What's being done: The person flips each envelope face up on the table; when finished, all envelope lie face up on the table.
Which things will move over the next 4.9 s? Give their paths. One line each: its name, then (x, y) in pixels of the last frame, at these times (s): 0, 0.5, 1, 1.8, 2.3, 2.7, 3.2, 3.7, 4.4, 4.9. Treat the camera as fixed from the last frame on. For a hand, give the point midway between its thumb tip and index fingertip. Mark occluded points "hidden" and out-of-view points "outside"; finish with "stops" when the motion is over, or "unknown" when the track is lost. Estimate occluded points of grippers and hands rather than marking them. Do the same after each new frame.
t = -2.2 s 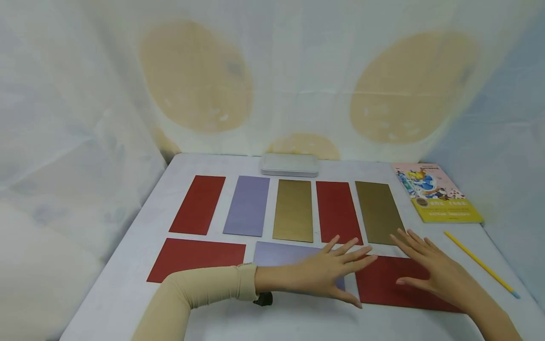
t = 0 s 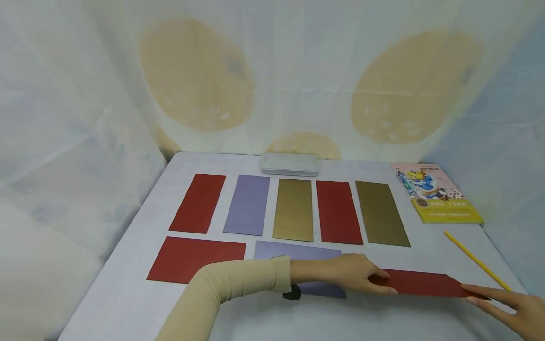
red envelope: (415, 282) (420, 281) (417, 278) (406, 275) (406, 283) stops
left hand: (392, 287) (390, 279) (383, 271) (368, 260) (365, 265) (364, 273) (364, 284) (363, 283) (340, 280) (299, 272)

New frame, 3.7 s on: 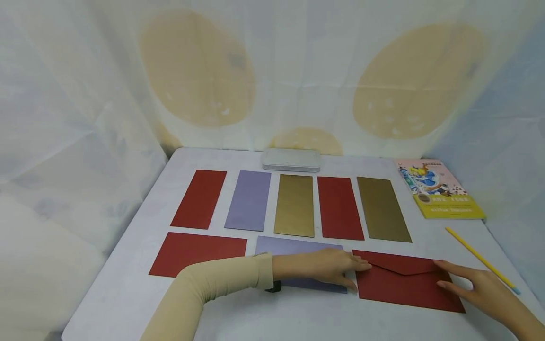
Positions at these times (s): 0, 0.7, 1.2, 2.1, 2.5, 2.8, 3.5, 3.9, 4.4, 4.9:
lavender envelope: (300, 263) (300, 263) (300, 263) (299, 262) (299, 264) (299, 263) (300, 259) (301, 251) (302, 245) (301, 237)
left hand: (364, 279) (341, 275) (299, 268) (265, 267) (265, 267) (265, 266) (263, 261) (261, 248) (264, 237) (265, 229)
right hand: (438, 275) (403, 261) (362, 259) (332, 279) (332, 281) (338, 281) (344, 267) (343, 254) (341, 238) (339, 231)

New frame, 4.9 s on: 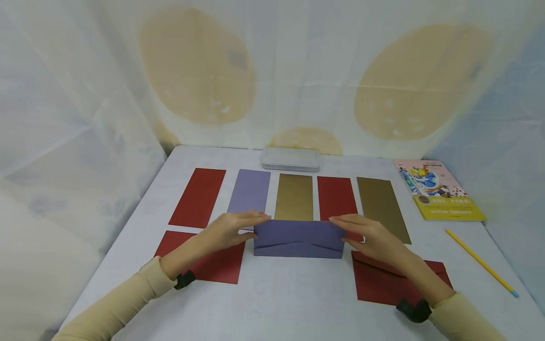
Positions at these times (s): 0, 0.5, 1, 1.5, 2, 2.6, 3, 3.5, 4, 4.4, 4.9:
lavender envelope: (300, 238) (298, 241) (299, 257) (298, 266) stops
left hand: (264, 229) (263, 231) (264, 240) (263, 248) (263, 255) (263, 273) (260, 268) (231, 247) (204, 245) (178, 248) (167, 258)
right hand: (338, 232) (336, 232) (334, 246) (332, 257) (334, 263) (336, 272) (333, 266) (313, 246) (272, 244) (244, 242) (227, 252)

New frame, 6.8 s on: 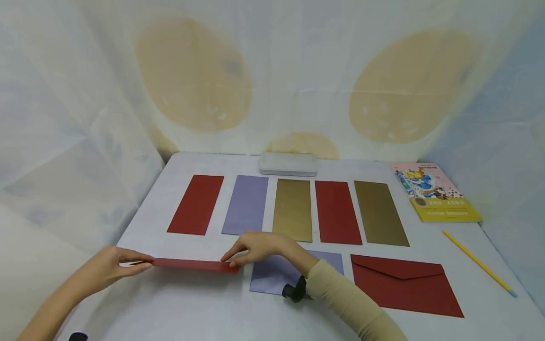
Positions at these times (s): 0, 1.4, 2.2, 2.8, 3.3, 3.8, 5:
red envelope: (194, 265) (197, 245) (198, 261) (199, 265) stops
left hand: (153, 264) (163, 235) (170, 245) (173, 249) (173, 266) (174, 264) (187, 220)
right hand: (228, 264) (229, 236) (234, 248) (236, 254) (243, 266) (243, 267) (213, 219)

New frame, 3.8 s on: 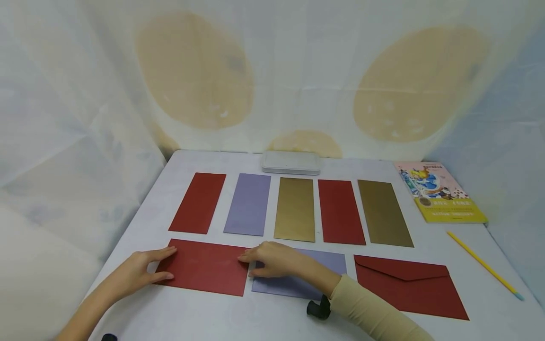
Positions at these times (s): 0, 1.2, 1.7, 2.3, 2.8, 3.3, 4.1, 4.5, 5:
red envelope: (198, 202) (198, 202) (198, 203) (199, 203) (197, 200) (199, 196) (205, 192) (204, 193) (200, 194)
left hand: (176, 263) (189, 219) (190, 219) (189, 220) (189, 220) (192, 221) (200, 222) (193, 213) (188, 211)
right hand: (245, 267) (215, 218) (214, 218) (216, 215) (214, 211) (210, 192) (206, 184) (204, 184) (203, 188)

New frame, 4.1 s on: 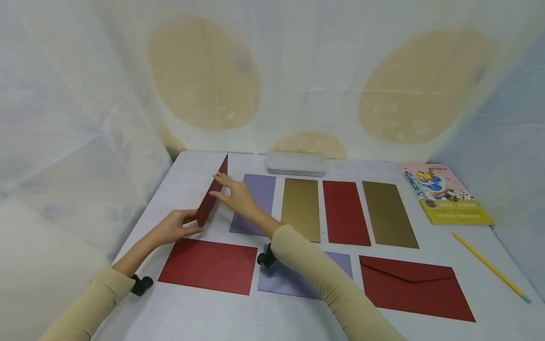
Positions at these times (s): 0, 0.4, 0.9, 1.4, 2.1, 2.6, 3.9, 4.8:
left hand: (206, 221) (200, 212) (195, 210) (186, 206) (184, 213) (187, 216) (224, 219) (245, 222)
right hand: (213, 184) (211, 184) (209, 188) (205, 207) (213, 215) (216, 215) (244, 202) (270, 183)

